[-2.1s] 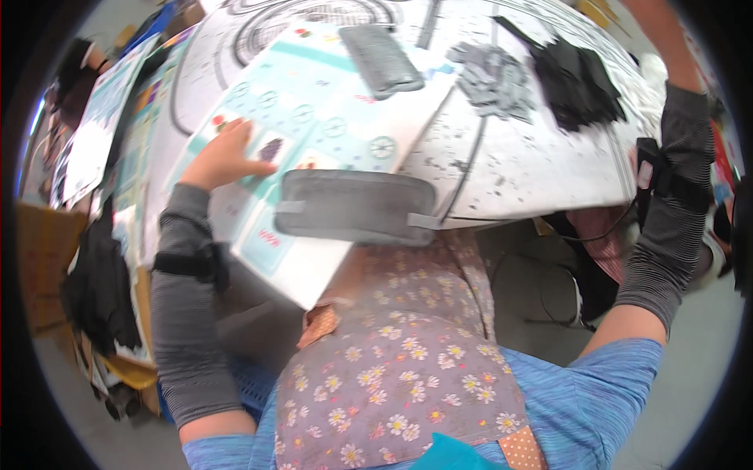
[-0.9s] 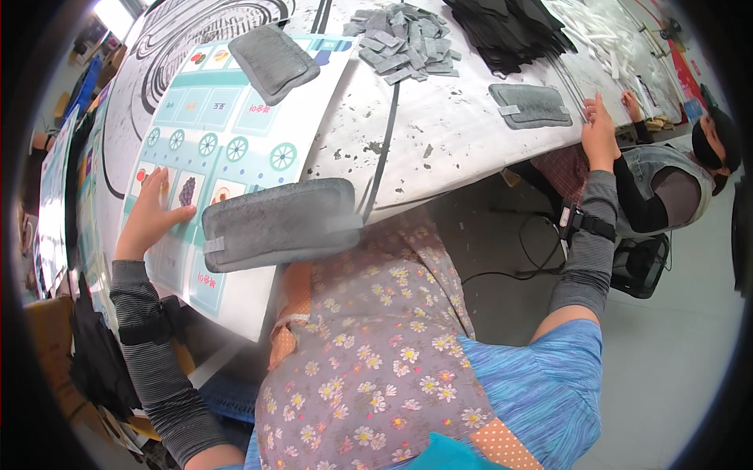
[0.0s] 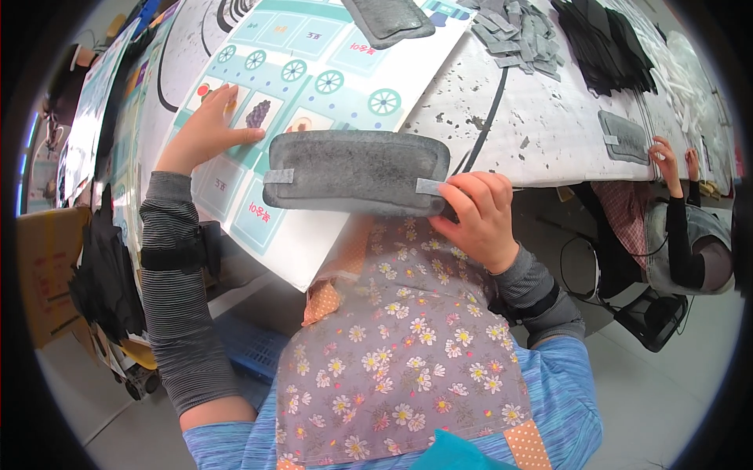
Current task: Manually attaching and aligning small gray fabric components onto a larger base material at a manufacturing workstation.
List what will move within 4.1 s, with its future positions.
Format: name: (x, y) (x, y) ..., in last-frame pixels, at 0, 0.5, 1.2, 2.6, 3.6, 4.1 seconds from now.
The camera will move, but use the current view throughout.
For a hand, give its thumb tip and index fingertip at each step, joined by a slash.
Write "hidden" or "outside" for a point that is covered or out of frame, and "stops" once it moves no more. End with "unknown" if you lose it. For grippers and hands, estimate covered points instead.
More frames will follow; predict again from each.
gray fabric pad: (356, 173) (370, 168) (604, 151) (619, 125) stops
gray fabric pad: (388, 14) (388, 14) (388, 14) (343, 119) (381, 172) (354, 187)
teal fruit train poster: (315, 108) (315, 108) (315, 108) (259, 114) (266, 138) (260, 124)
small gray fabric strip: hidden hidden hidden (432, 79) (478, 149) (464, 193)
right hand: (435, 215)/(442, 188) (475, 185)/(467, 173) (653, 164)/(651, 149) (432, 80)/(451, 78) (486, 163)/(480, 142) (469, 209)/(461, 187)

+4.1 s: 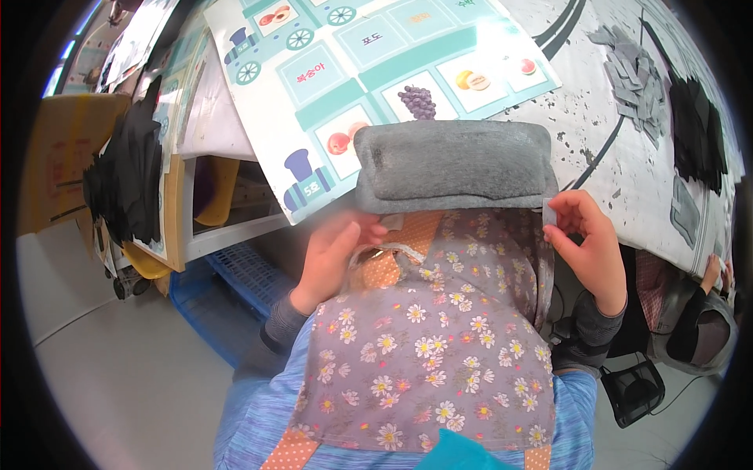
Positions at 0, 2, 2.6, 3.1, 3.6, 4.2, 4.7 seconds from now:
gray fabric pad: (454, 166) (458, 187) (458, 185) (455, 186) (484, 195) (484, 190) (497, 189)
small gray fabric strip: (549, 215) (545, 192) (542, 188) (540, 187) (568, 190) stops
small gray fabric strip: hidden hidden hidden hidden (623, 108) (465, 188) (424, 180)
left hand: (353, 224)/(368, 221) (339, 203)/(361, 190) (340, 197)/(360, 183) (345, 199)/(362, 187) (389, 221)/(404, 178) (409, 223)/(424, 183) (411, 223)/(427, 185)
right hand: (548, 232)/(550, 209) (564, 192)/(563, 190) (560, 191)/(564, 188) (575, 189)/(562, 175) (624, 113)/(622, 101) (512, 195)/(499, 179) (453, 179)/(457, 174)

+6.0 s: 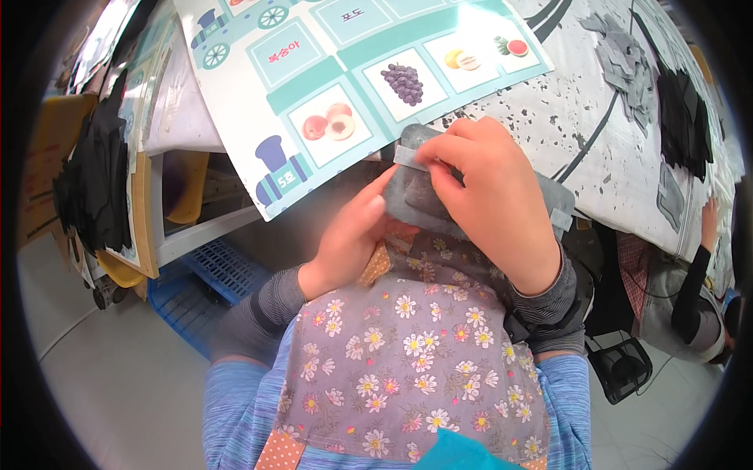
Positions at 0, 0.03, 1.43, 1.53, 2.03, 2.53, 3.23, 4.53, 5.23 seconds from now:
gray fabric pad: (471, 194) (471, 194) (479, 222) (486, 221) (526, 242) (681, 223) (686, 213) stops
small gray fabric strip: (561, 220) (561, 219) (537, 243) (543, 242) (567, 266) hidden hidden hidden hidden
small gray fabric strip: (409, 157) (409, 157) (396, 184) (392, 183) (413, 197) hidden hidden hidden hidden
left hand: (382, 195)/(410, 165) (377, 192)/(412, 164) (385, 169)/(394, 168) (397, 177)/(405, 165) (410, 197)/(422, 165) (342, 164)/(368, 161) (335, 166)/(352, 193) (143, 10)/(122, 15) outside
right hand: (441, 163)/(435, 159) (441, 163)/(433, 161) (527, 238)/(525, 220) (532, 238)/(534, 223) (559, 266)/(564, 249) (669, 219)/(672, 217) (645, 156)/(646, 154) (534, 122)/(537, 129) (531, 122)/(540, 112)

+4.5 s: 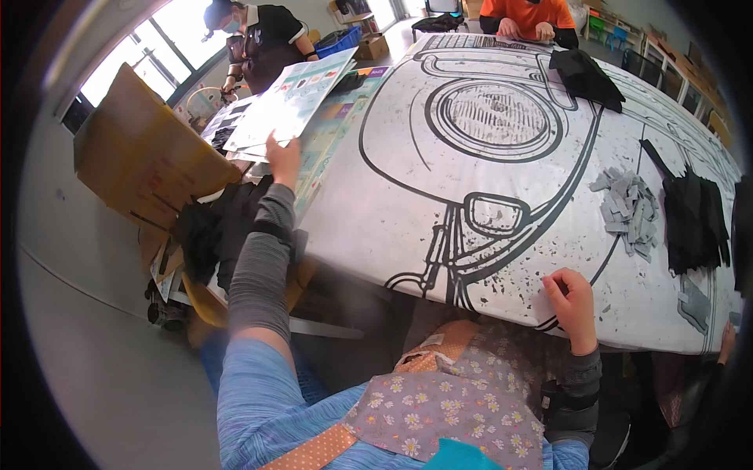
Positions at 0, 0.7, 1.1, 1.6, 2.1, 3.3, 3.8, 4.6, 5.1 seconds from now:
left hand: (288, 138)/(270, 130) (460, 178)/(452, 179) (462, 221)/(451, 251) (444, 234)/(437, 261) (447, 238)/(441, 260) (455, 247)/(455, 269) (463, 246)/(465, 261) stops
right hand: (546, 280)/(551, 285) (543, 280)/(551, 272) (545, 282)/(549, 283) (544, 284)/(549, 283) (545, 284)/(549, 285) (556, 277)/(558, 287) stops

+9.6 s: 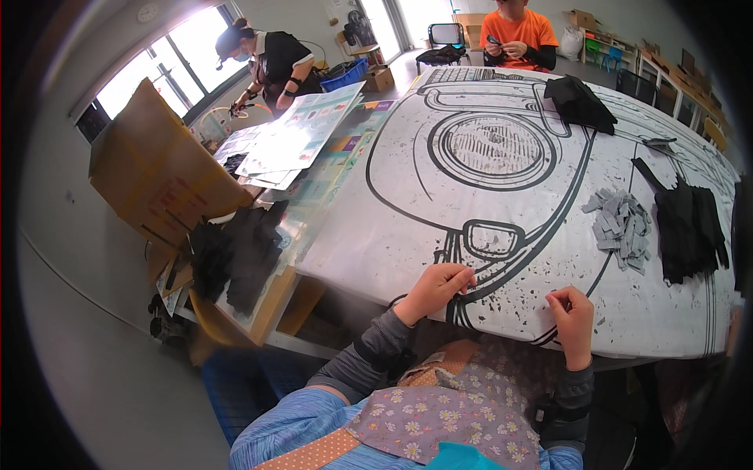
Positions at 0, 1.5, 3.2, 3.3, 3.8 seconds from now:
right hand: (552, 298)/(555, 300) (565, 292)/(565, 307) (563, 296)/(566, 310) (564, 297)/(567, 311) (571, 287)/(564, 296)

